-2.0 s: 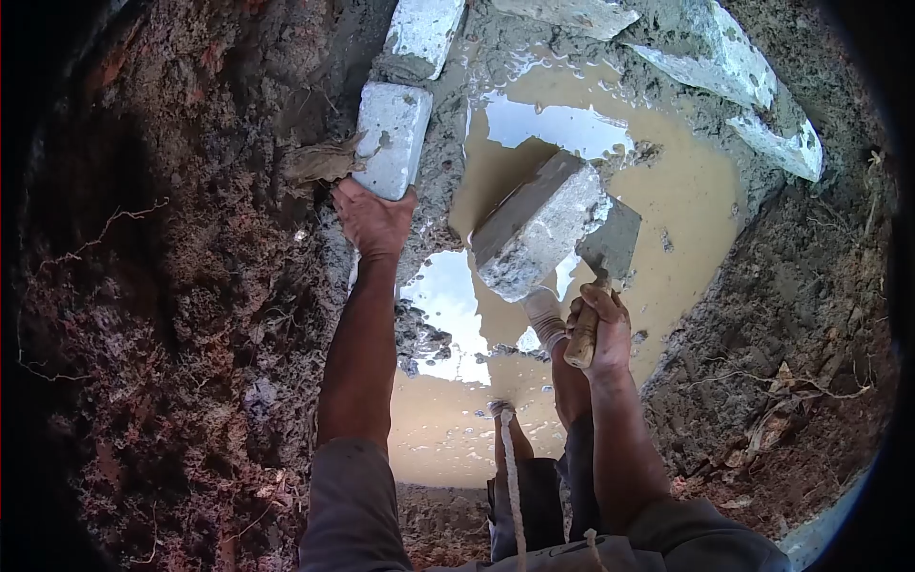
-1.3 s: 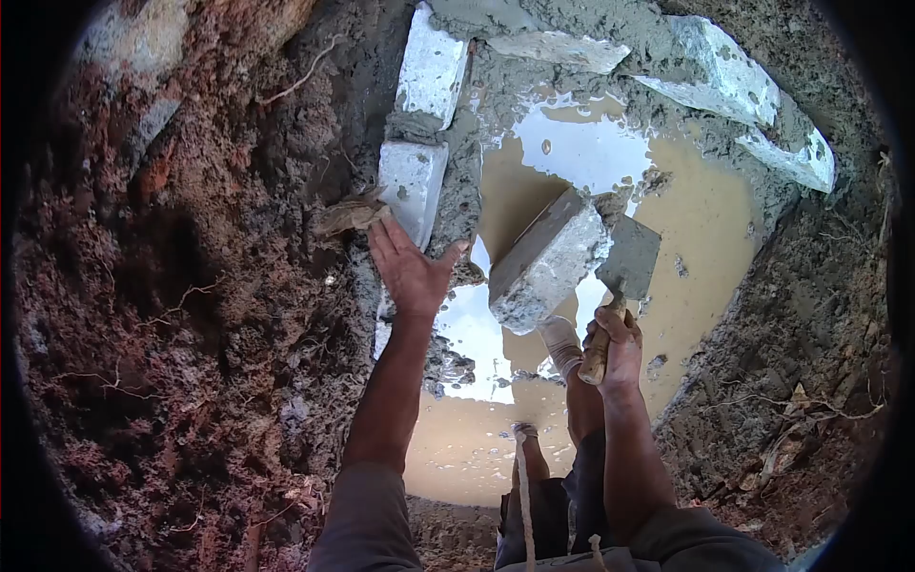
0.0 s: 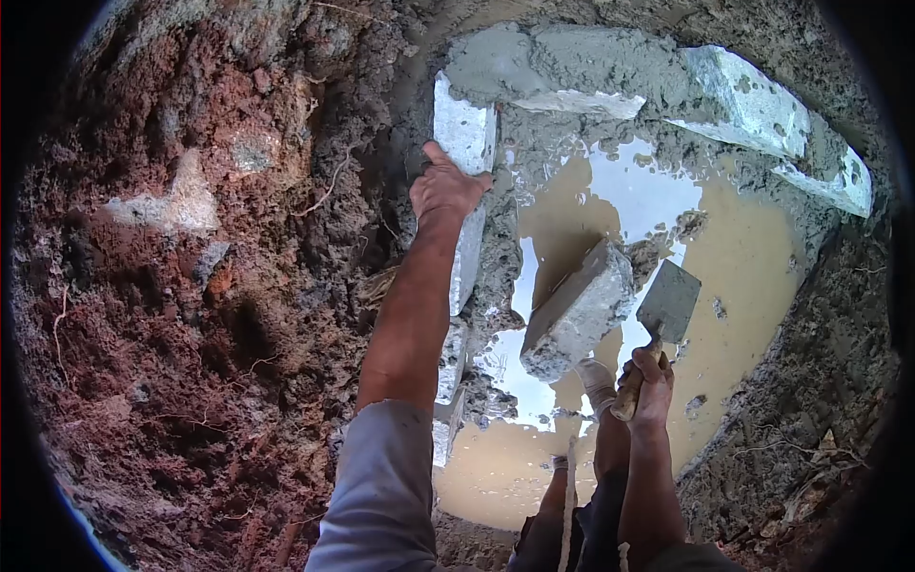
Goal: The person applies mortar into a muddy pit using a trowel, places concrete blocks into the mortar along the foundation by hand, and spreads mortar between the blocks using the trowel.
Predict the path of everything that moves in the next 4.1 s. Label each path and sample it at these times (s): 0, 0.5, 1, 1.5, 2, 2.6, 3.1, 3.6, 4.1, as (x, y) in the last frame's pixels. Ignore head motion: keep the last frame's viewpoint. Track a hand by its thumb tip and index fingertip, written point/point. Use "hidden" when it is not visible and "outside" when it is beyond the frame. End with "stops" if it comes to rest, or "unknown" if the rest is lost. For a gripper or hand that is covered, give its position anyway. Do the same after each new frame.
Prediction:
steel trowel with wooden handle: (659, 332) (654, 349) (628, 382) (603, 390) (603, 390) (593, 396) (606, 406) (598, 403) (592, 404)
white concrete block: (463, 126) (460, 154) stops
left hand: (490, 182)/(434, 160) (474, 204)/(398, 177) (459, 389)/(407, 371) (457, 387)/(425, 376) (462, 386)/(429, 377) (460, 384)/(428, 377) (460, 425)/(411, 410) (454, 422)/(425, 410) (461, 421)/(431, 408)
right hand: (639, 354)/(640, 353) (638, 368)/(636, 370) (612, 394)/(616, 395) (589, 403)/(595, 400) (589, 403)/(595, 401) (579, 408)/(586, 405) (594, 419)/(600, 416) (585, 417)/(591, 415) (579, 418)/(584, 416)

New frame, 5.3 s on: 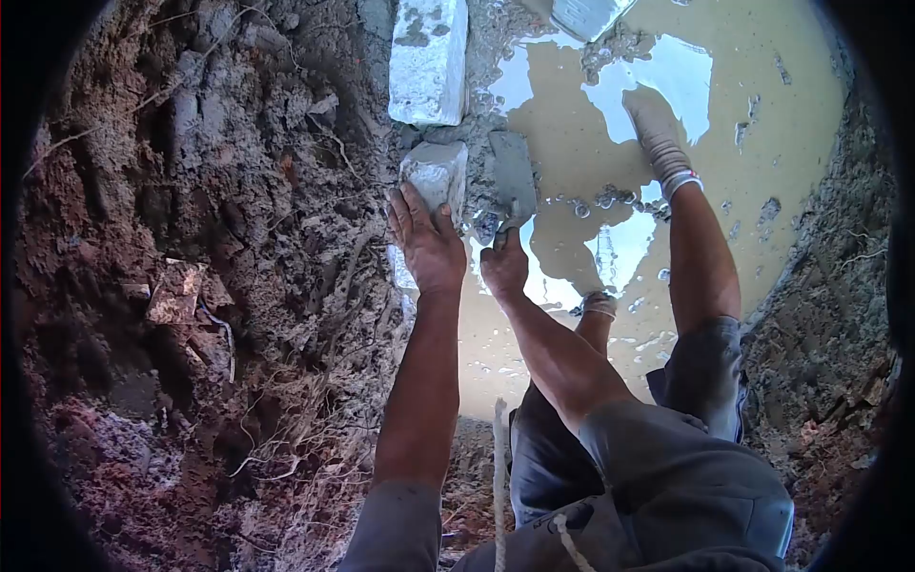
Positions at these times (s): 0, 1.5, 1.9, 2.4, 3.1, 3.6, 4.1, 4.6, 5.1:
steel trowel with wooden handle: (508, 204) (425, 55) (355, 7) outside hidden hidden hidden hidden hidden
mortar bucket with wire handle: hidden hidden hidden hidden outside outside outside outside (193, 536)
white concrete block: (429, 193) (427, 213) stops
left hand: (441, 207)/(402, 188) (461, 252)/(455, 234) (462, 250)/(449, 231) (477, 391)/(461, 340) outside/(375, 550) outside outside outside unknown
right hand: (488, 251)/(499, 239) (392, 121)/(432, 114) (323, 71)/(374, 53) (371, 111)/(414, 36) (855, 412)/(858, 384) unknown

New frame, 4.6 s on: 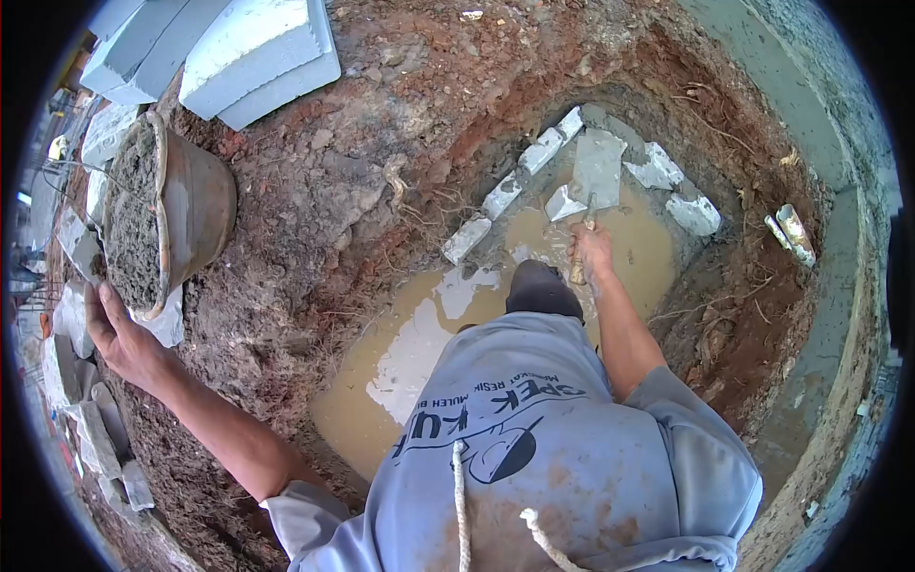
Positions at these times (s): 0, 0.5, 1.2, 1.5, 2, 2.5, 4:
steel trowel with wooden handle: (593, 197) (675, 293) (643, 294) (648, 306) (662, 288) (665, 289) (587, 290)
mortar bucket with wire handle: (166, 212) (173, 200) (158, 218) (161, 219) (161, 245) (506, 291) (565, 274)
left hand: (101, 286)/(94, 282) (108, 81)/(84, 112) unknown
right hand: (571, 227)/(576, 229) (646, 305)/(648, 306) (621, 320)/(627, 323) (635, 333)/(635, 334) (662, 320)/(663, 322) (671, 313)/(674, 315) (585, 301)/(586, 297)

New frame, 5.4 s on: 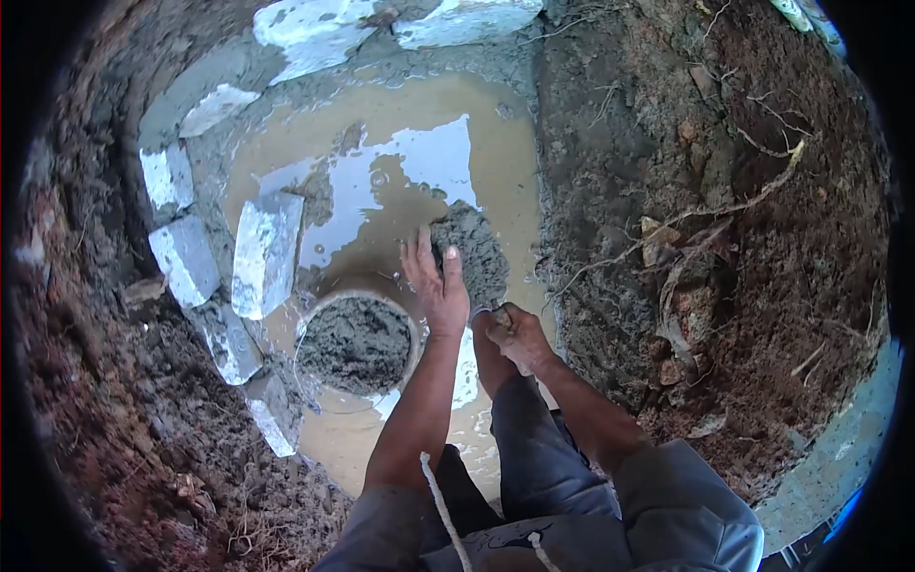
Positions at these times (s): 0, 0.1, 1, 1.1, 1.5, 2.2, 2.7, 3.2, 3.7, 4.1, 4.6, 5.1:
steel trowel with wooden handle: (483, 289) (522, 217) (548, 147) (530, 118) (525, 166) (362, 307) (424, 323) (418, 316) (425, 337) (440, 328) (527, 253) (558, 263)
mortar bucket with wire handle: (357, 340) (357, 340) (357, 340) (357, 340) (357, 340) (364, 335) (389, 336) (384, 315) (385, 311) (388, 302) (394, 296) (394, 296)
left hand: (452, 249)/(421, 228) (479, 164)/(464, 151) (477, 158)/(482, 163) (462, 183)/(467, 186) (382, 249)/(383, 239) (306, 382)/(314, 376) (335, 372)/(340, 368) (329, 331)/(332, 341) (327, 321)/(331, 326) (325, 303)/(333, 311) (325, 294)/(333, 300) (330, 288)/(333, 307)
right hand: (491, 325)/(499, 316) (518, 256)/(530, 247) (532, 181)/(551, 181) (524, 132)/(534, 154) (526, 175)/(525, 201) (409, 323)/(397, 311) (438, 347)/(439, 332) (427, 344)/(427, 330) (425, 351)/(426, 336) (443, 351)/(443, 340) (521, 284)/(530, 278) (534, 308)/(548, 301)

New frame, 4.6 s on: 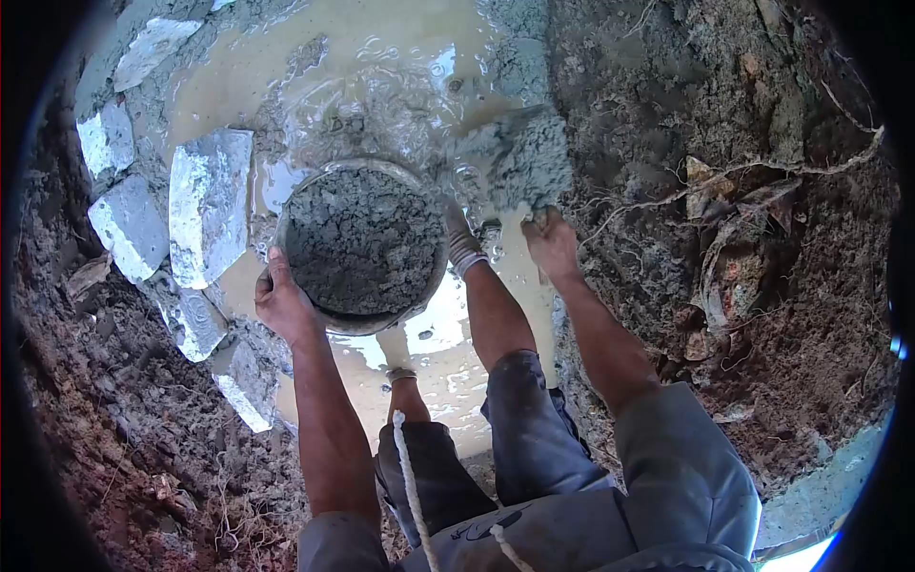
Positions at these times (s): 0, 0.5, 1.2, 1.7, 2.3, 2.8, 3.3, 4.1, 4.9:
steel trowel with wooden handle: (532, 189) (573, 203) (410, 296) (392, 299) (428, 261) (537, 80) (522, 156) (531, 152) (538, 134)
mortar bucket with wire handle: (362, 245) (365, 243) (358, 263) (358, 261) (369, 257) (369, 255) (370, 252) stops
left hand: (272, 250)/(286, 256) (277, 243)/(286, 265) (279, 254)/(280, 278) (286, 241)/(285, 267) (290, 229)/(286, 261) (290, 227)/(284, 264) (293, 219)/(284, 261) (292, 221)/(284, 258) (297, 211)/(287, 251)
right hand: (524, 227)/(534, 219) (541, 257)/(558, 250) (420, 318)/(429, 306) (401, 327)/(404, 313) (454, 301)/(451, 284) (521, 114)/(522, 116) (511, 180)/(507, 188) (510, 182)/(534, 186) (540, 146)/(549, 165)

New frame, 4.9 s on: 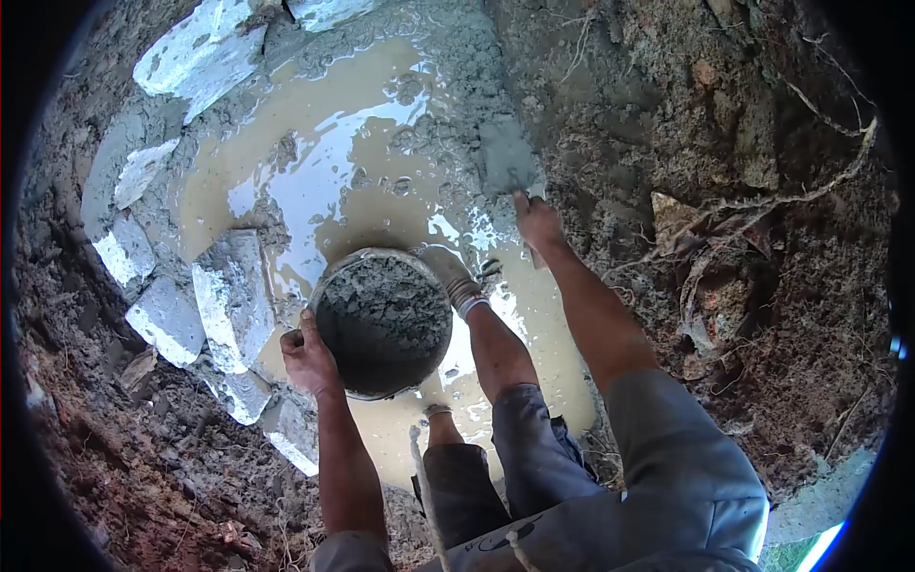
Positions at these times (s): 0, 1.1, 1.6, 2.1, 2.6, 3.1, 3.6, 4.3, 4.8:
steel trowel with wooden handle: (515, 179) (540, 259) (429, 283) (397, 306) (384, 348) (410, 360) (562, 285) (514, 262) (527, 284)
mortar bucket with wire handle: (380, 322) (377, 327) (372, 340) (355, 352) (356, 351) (365, 341) stops
left hand: (307, 309)/(307, 338) (305, 314)/(306, 340) (310, 319)/(307, 338) (302, 327)/(302, 343) (302, 335)/(300, 351) (299, 321)/(297, 339) (300, 320)/(296, 338) (301, 323)/(298, 341) (302, 329)/(297, 342)
right hand: (517, 193)/(533, 206) (542, 282)/(554, 291) (468, 304)/(465, 291) (426, 335)/(423, 320) (398, 369)/(400, 364) (434, 381)/(438, 369) (554, 309)/(569, 307) (510, 251)/(498, 262) (523, 308)/(526, 315)

